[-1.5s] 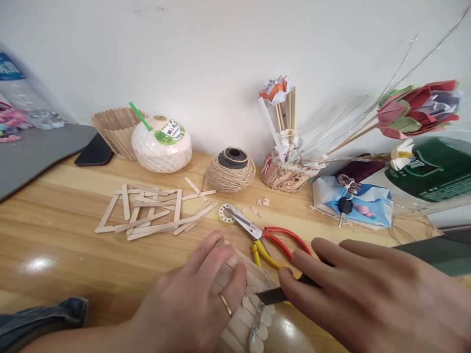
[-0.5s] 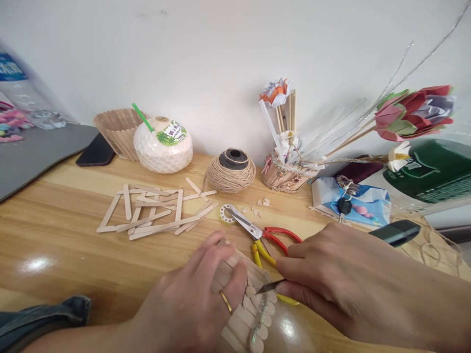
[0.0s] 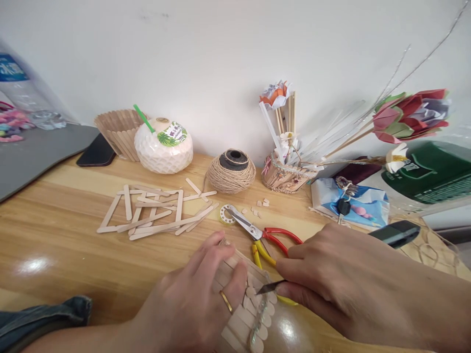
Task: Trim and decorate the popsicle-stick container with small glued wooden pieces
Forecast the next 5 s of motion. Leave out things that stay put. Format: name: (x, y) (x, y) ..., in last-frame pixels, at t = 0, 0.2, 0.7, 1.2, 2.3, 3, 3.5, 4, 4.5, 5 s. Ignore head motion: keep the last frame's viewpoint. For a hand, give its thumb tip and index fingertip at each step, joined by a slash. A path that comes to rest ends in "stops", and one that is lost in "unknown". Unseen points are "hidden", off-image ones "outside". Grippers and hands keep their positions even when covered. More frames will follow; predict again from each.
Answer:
dark green utility knife: (324, 265) (323, 266) (318, 275) (330, 276) (328, 286) (330, 275) (338, 283) (342, 282) (340, 286) (340, 279)
left hand: (223, 288)/(244, 266) (224, 293)/(245, 268) (229, 286)/(244, 266) (224, 288)/(244, 267) (233, 296)/(244, 269) (222, 283)/(244, 267) (227, 290)/(245, 267) (233, 300)/(244, 266) (218, 287)/(244, 268) (220, 290)/(244, 269)
right hand: (277, 283)/(303, 296) (276, 285)/(303, 300) (278, 285)/(309, 307) (280, 287)/(305, 304) (277, 284)/(302, 310) (281, 286)/(306, 308) (292, 290)/(306, 309) (293, 288)/(304, 297) (305, 293)/(294, 288) (296, 280)/(290, 279)

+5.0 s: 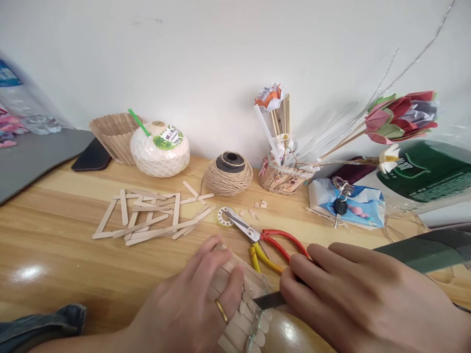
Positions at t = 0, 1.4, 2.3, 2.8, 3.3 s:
dark green utility knife: (335, 280) (333, 281) (331, 283) (293, 285) (281, 296)
left hand: (217, 295)/(241, 273) (218, 293)/(241, 275) (222, 296)/(240, 270) (233, 300)/(240, 268) (253, 346)/(236, 268)
right hand: (292, 283)/(286, 282) (299, 282)/(288, 280) (299, 288)/(285, 280) (274, 278)/(279, 294) (275, 288)/(272, 304)

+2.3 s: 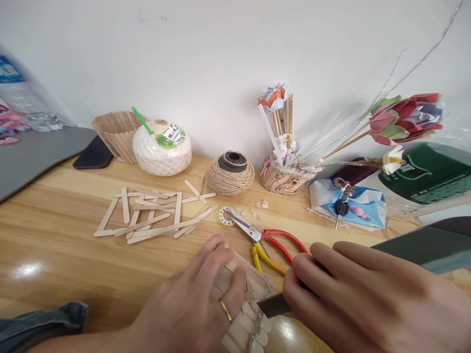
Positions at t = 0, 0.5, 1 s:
dark green utility knife: (335, 283) (296, 285) (283, 296)
left hand: (225, 295)/(243, 270) (235, 299)/(243, 268) (255, 345)/(239, 267)
right hand: (304, 289)/(288, 280) (277, 278)/(282, 294) (277, 288)/(275, 304)

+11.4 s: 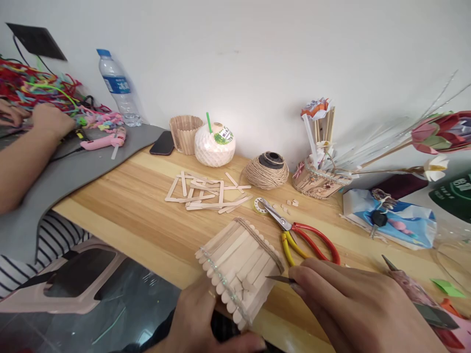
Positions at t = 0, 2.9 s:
popsicle-stick container: (239, 270) outside
dark green utility knife: (361, 300) outside
left hand: (253, 349)/(241, 298) outside
right hand: (306, 289)/(293, 296) outside

